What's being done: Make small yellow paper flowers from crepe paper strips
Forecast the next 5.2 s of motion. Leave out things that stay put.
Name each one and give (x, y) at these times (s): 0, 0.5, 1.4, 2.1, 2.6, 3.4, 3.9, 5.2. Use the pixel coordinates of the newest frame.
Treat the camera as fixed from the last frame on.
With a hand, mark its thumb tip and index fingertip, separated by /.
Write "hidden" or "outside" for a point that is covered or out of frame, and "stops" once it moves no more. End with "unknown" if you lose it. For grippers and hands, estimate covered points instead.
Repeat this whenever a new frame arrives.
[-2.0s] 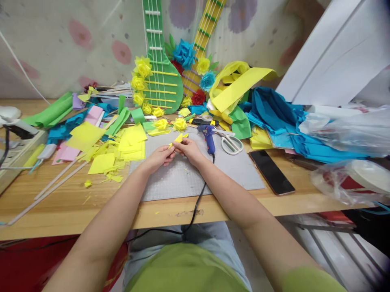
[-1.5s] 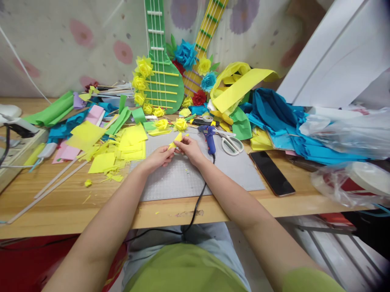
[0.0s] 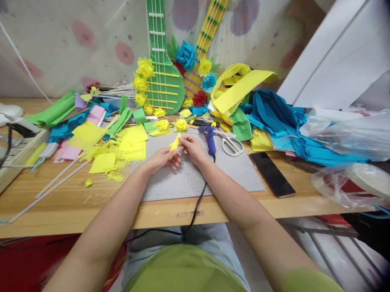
folded yellow crepe paper strip: (175, 144) (174, 142) (176, 145) (176, 145) (180, 140) (184, 138) (176, 143) (175, 143)
left hand: (180, 150)/(180, 156) (177, 146)/(177, 152) (180, 149)/(182, 157) (177, 146)/(177, 155) (169, 142)/(166, 153) (180, 146)/(176, 140) (176, 140)/(171, 139) (172, 150)/(175, 147)
right hand: (178, 138)/(180, 141) (175, 139)/(178, 140) (185, 131)/(184, 137) (178, 138)/(184, 144) (185, 132)/(192, 139) (192, 129)/(196, 136) (182, 135)/(185, 140) (177, 140)/(178, 138)

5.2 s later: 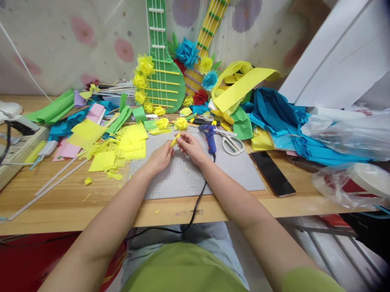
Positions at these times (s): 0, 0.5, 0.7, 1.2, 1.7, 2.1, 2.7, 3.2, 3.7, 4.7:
left hand: (172, 149)/(175, 146) (173, 149)/(174, 147) (174, 148)/(174, 146) (172, 149)/(174, 146) (174, 148)/(174, 148) (173, 149)/(175, 151) (176, 146)/(178, 153) (179, 146)/(180, 154) (178, 144)/(180, 152) (173, 143)/(172, 148)
right hand: (177, 139)/(178, 136) (177, 137)/(177, 137) (177, 136)/(178, 137) (178, 135)/(177, 135) (180, 135)/(182, 138) (174, 145)/(178, 142) (174, 142)/(176, 142) (179, 135)/(184, 141) (174, 139)/(179, 145) (180, 134)/(183, 139)

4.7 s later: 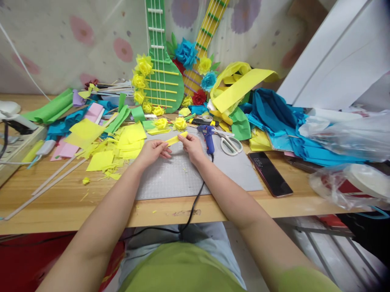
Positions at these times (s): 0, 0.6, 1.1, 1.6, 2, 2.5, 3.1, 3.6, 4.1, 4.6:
folded yellow crepe paper strip: (174, 140) (174, 142) (171, 142) (172, 148) (172, 148) (172, 146) (175, 143) (173, 142) (164, 136) (159, 136)
left hand: (172, 144)/(170, 148) (170, 145)/(169, 141) (169, 146)/(168, 143) (170, 150)/(171, 148) (170, 150)/(170, 150) (169, 149)/(168, 149) (177, 147)/(175, 147) (179, 151)/(176, 153) (169, 139)/(168, 143) (166, 138)/(165, 142)
right hand: (178, 134)/(182, 139) (177, 135)/(182, 140) (175, 139)/(178, 136) (177, 147)/(176, 146) (177, 148)/(176, 147) (178, 146)/(176, 144) (175, 143)/(182, 135) (172, 146)/(177, 137) (205, 115)/(207, 115) (209, 121)/(208, 120)

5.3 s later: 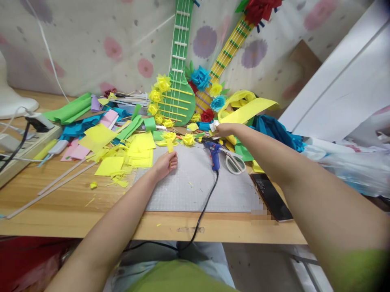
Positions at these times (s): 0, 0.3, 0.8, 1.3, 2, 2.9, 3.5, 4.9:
folded yellow crepe paper strip: (170, 148) (171, 148) (170, 148) (169, 152) (165, 147) (168, 148) (172, 151) (179, 158)
left hand: (177, 151)/(175, 155) (177, 151)/(175, 155) (178, 150)/(175, 155) (172, 146)/(173, 153) (172, 145)/(171, 153) (177, 154)/(171, 154) (176, 151)/(178, 154) (179, 155)/(184, 164)
right hand: (214, 138)/(219, 137) (211, 134)/(214, 138) (212, 128)/(213, 135) (183, 131)/(189, 131) (183, 151)/(184, 150) (183, 155)/(179, 154) (187, 152)/(187, 154) (182, 156)/(183, 148)

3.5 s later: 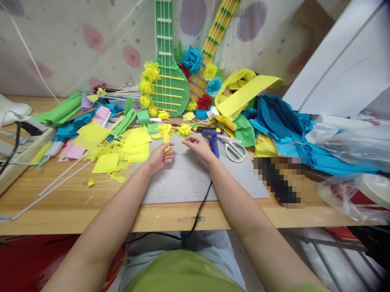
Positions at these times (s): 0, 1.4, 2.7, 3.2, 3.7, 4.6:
folded yellow crepe paper strip: (166, 143) (174, 149) (174, 147) stops
thin wooden toothpick: (181, 143) (177, 145) (179, 139) (174, 147) (175, 147) hidden
left hand: (171, 143)/(173, 145) (174, 146)/(180, 155) (177, 149)/(180, 152) (172, 144)/(176, 148) (175, 147)/(178, 150) (175, 146)/(178, 148)
right hand: (183, 142)/(183, 144) (176, 147)/(178, 138) (182, 140)/(183, 135) (177, 147)/(177, 149) stops

